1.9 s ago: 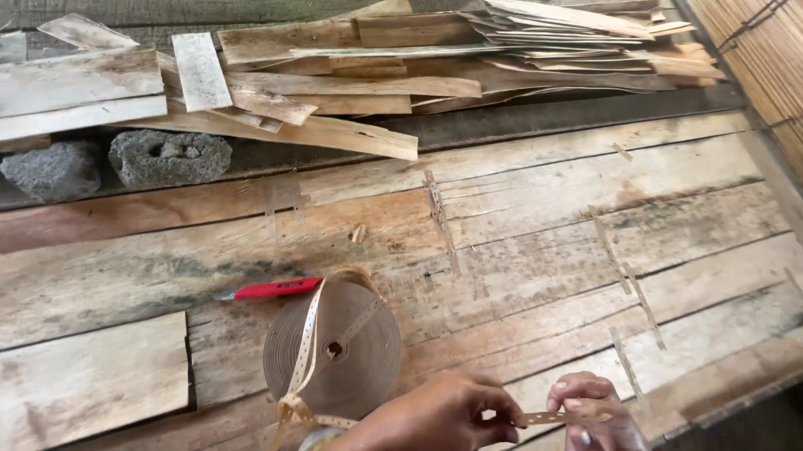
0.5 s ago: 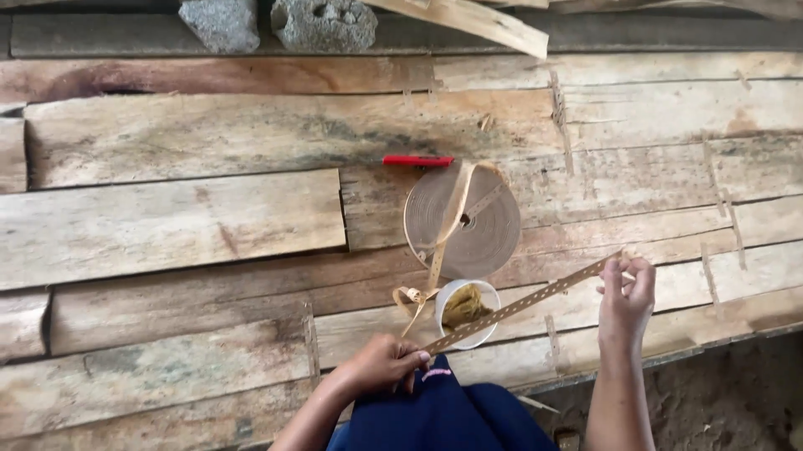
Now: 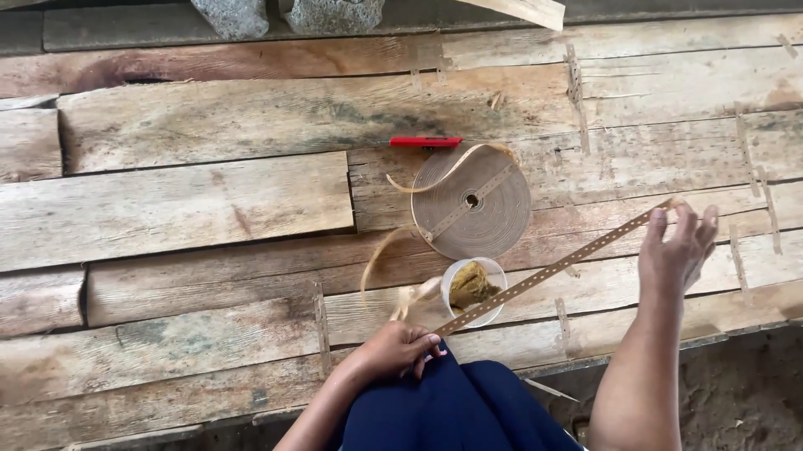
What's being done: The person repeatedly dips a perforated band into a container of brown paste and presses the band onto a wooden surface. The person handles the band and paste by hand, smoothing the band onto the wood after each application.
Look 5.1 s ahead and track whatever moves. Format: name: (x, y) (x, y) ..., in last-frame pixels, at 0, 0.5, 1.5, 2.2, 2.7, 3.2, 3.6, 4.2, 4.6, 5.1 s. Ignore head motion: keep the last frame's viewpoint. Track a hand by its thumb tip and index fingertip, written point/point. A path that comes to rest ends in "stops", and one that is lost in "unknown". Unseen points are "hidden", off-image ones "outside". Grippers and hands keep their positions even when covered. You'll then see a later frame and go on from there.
perforated brown tape strip: (489, 304) (486, 296) (483, 290) (457, 297) (497, 256) (439, 305) (424, 321) (409, 337) (416, 346) (416, 343)
left hand: (439, 338)/(440, 358) (436, 327)/(434, 348) (462, 301)/(472, 302) (440, 313)/(445, 326) (443, 304)/(445, 327) (433, 315)/(432, 337) (407, 342)/(406, 380) (376, 349)/(377, 381) (399, 364)/(393, 399) (396, 364)/(396, 400)
right hand: (661, 208)/(671, 206) (669, 196)/(685, 197) (532, 293)/(537, 274) (470, 297)/(464, 267) (451, 325)/(441, 288) (464, 316)/(442, 287) (460, 318)/(442, 284) (473, 307)/(459, 276) (450, 317)/(449, 282) (449, 319)/(448, 282)

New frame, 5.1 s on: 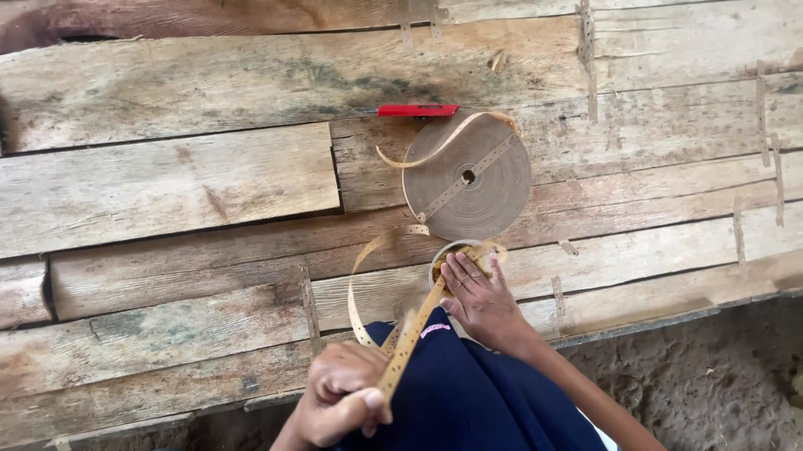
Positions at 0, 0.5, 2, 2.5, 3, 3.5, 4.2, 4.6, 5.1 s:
perforated brown tape strip: (409, 341) (433, 360) (443, 315) (439, 314) (438, 311) (452, 340) (415, 328) (458, 298) (505, 365)
left hand: (386, 391)/(386, 424) (399, 449)/outside (425, 368)/(440, 396) (417, 357)/(433, 385) (412, 347)/(425, 376) (434, 380)/(442, 398) (354, 340)/(369, 338) (448, 334)/(442, 339) (481, 322)/(485, 277)
right hand: (443, 303)/(442, 265) (448, 302)/(436, 271) (454, 315)/(453, 272) (476, 294)/(455, 282) (464, 307)/(447, 283) (470, 287)/(456, 259) (647, 207)/(657, 202) (563, 244)/(576, 238) (512, 291)/(541, 290)

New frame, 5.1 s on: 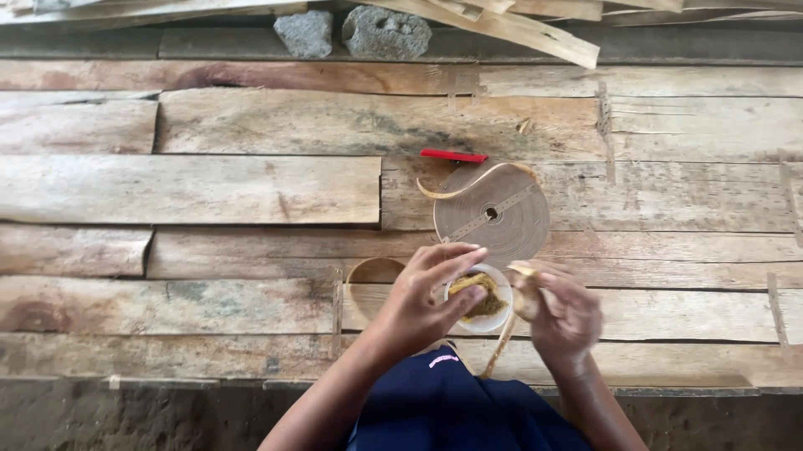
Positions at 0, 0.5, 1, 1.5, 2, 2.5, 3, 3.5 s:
perforated brown tape strip: (499, 346) (426, 281) (373, 243) (389, 238) (384, 225) stops
left hand: (480, 293)/(485, 254) (412, 232)/(413, 229) (356, 157)/(357, 154) (383, 162)/(384, 159) (386, 154)/(390, 145) (386, 152)/(387, 128) (378, 133)/(383, 131) (387, 168)/(394, 152)
right hand: (512, 283)/(535, 279) (442, 286)/(436, 254) (368, 268)/(373, 266) (382, 246)/(375, 256) (381, 233)/(373, 244) stops

